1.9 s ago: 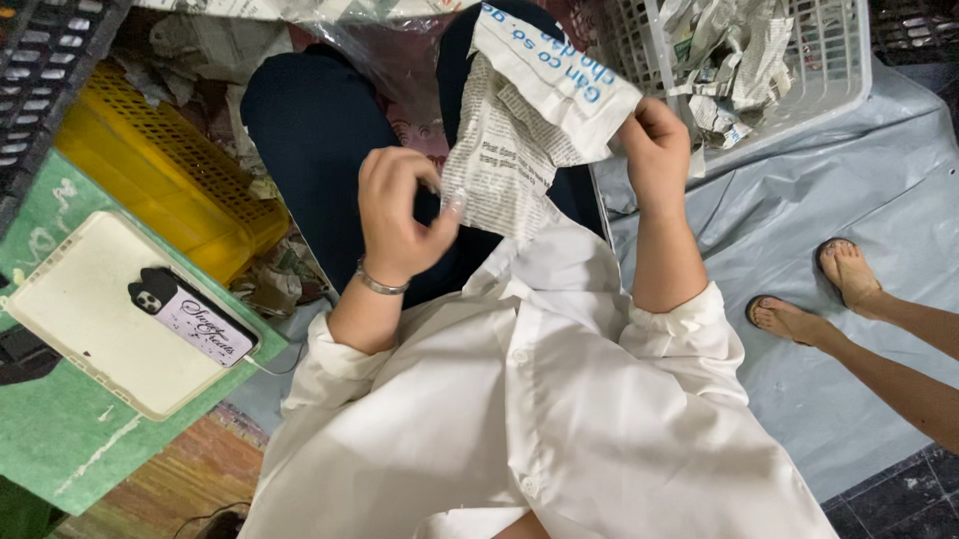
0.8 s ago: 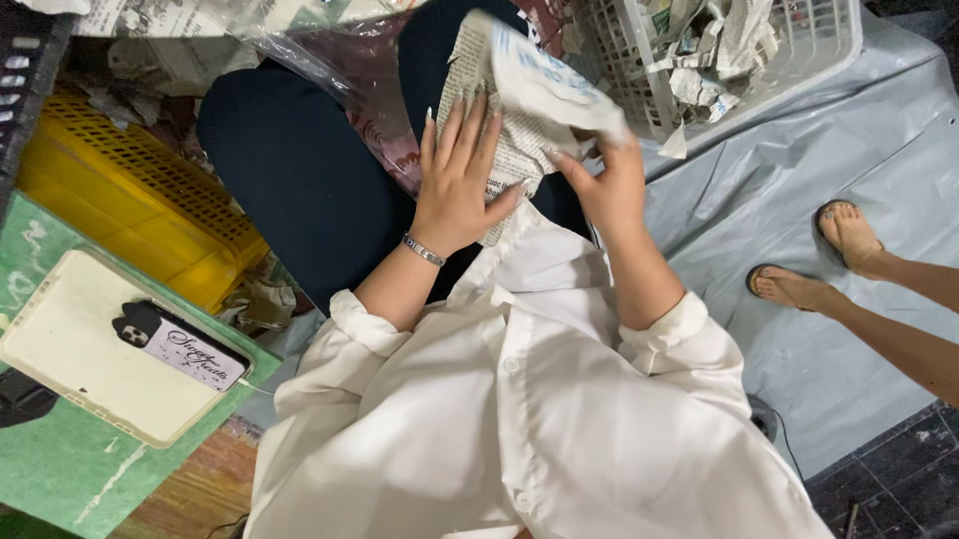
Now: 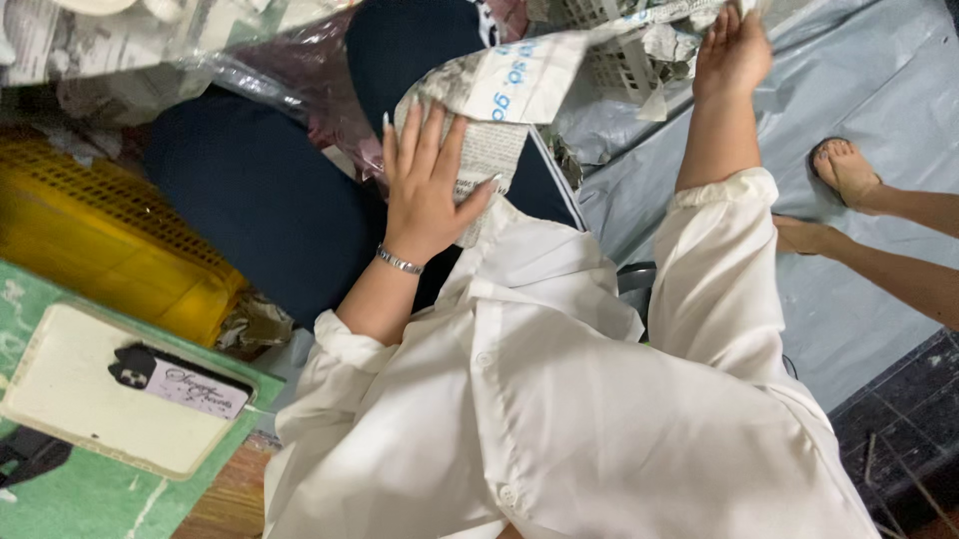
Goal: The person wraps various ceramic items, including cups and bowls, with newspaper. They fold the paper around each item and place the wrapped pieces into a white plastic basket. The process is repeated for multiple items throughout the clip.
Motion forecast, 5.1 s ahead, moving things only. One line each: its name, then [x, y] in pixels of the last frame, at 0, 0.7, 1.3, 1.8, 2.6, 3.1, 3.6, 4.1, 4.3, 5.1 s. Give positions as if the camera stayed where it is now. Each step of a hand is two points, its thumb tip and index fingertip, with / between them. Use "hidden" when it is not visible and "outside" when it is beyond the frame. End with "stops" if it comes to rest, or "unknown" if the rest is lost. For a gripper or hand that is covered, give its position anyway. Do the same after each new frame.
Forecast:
newspaper piece with blue headline and photo: [491, 112] [426, 152] [449, 120] [537, 75] [489, 136] [508, 121] [500, 114] [499, 130] stops
torn newspaper strip: [667, 15] [674, 18] [693, 48] hidden hidden hidden hidden hidden hidden hidden
left hand: [494, 181]/[460, 113] [483, 200]/[488, 175] [505, 178]/[495, 132] [501, 187]/[481, 114] [480, 197]/[414, 102] [530, 199]/[499, 119] [534, 198]/[492, 118] [516, 192]/[513, 149] [488, 180]/[466, 114] [484, 167]/[482, 111]
right hand: outside [647, 27]/[650, 32] [515, 151]/[522, 30] [610, 27]/outside [551, 179]/[515, 179] [590, 99]/[579, 77] [527, 164]/[529, 86] [534, 166]/[517, 141] [521, 178]/[495, 153] [529, 152]/[508, 145]

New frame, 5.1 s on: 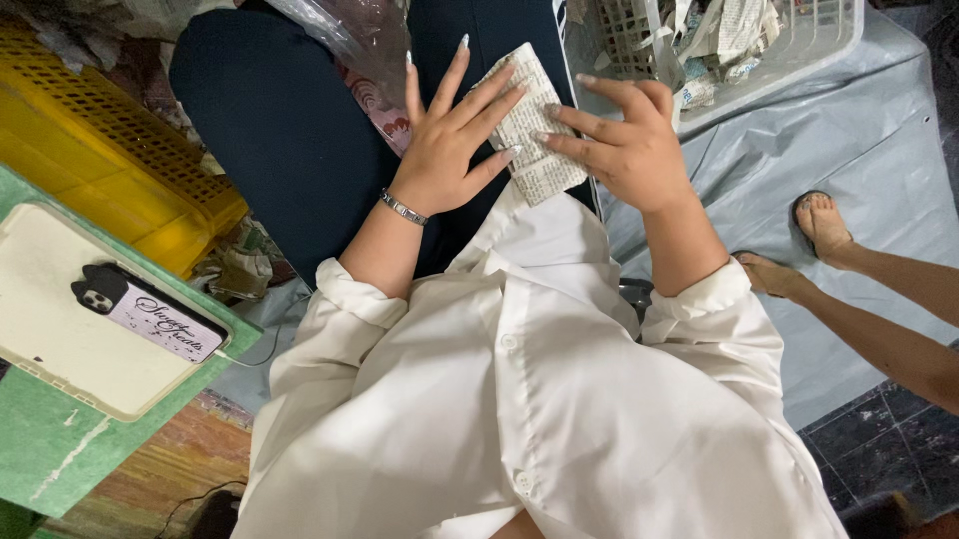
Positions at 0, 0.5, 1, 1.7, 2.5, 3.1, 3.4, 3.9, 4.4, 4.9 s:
newspaper piece with blue headline and photo: [532, 123] [526, 122] [521, 113] [524, 99] outside outside outside outside outside outside
left hand: [513, 154]/[524, 96] [522, 202]/[532, 136] [514, 164]/[521, 146] [517, 135]/[516, 85] outside outside outside outside outside outside
right hand: [565, 148]/[547, 137] [552, 149]/[546, 131] [548, 169]/[547, 145] [540, 91]/[568, 95] outside outside outside outside outside outside

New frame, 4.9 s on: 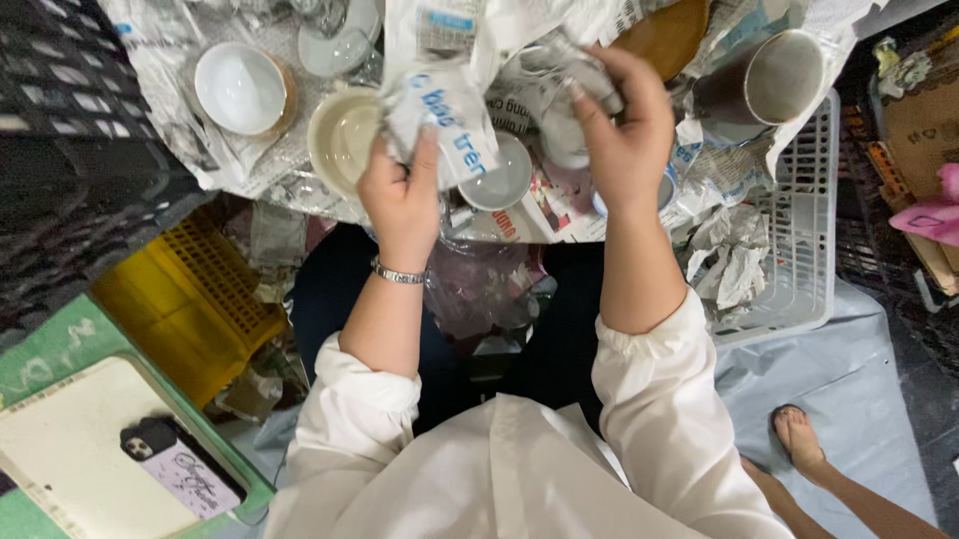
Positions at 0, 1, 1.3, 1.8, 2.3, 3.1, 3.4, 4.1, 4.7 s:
newspaper piece with blue headline and photo: [412, 112] [485, 137] [434, 139] [410, 126] [526, 66] [539, 73] hidden hidden hidden
folded newspaper piece with blue lettering: [445, 123] [501, 173] [451, 168] [432, 159] hidden hidden hidden hidden hidden
small crumpled newspaper piece: [551, 82] [481, 93] [428, 93] [402, 80] hidden hidden hidden hidden hidden
large newspaper sheet: [472, 27] [472, 27] [472, 27] [552, 14] [773, 50] [796, 83] [563, 413] [499, 480] [529, 423]
left hand: [429, 138]/[422, 121] [436, 159]/[468, 140] [412, 151]/[411, 124] [395, 146]/[394, 122] [505, 97]/[519, 52] [550, 156]/[537, 67] [486, 295]/[453, 242] [501, 393]/[536, 363] [510, 461]/[544, 440]
right hand: [571, 97]/[591, 51] [555, 166]/[512, 154] [531, 159]/[516, 109] [604, 63]/[612, 32] [751, 116]/[770, 96] [782, 148]/[789, 135] [648, 436]/[679, 448] [566, 526]/[548, 520] [556, 491]/[533, 477]

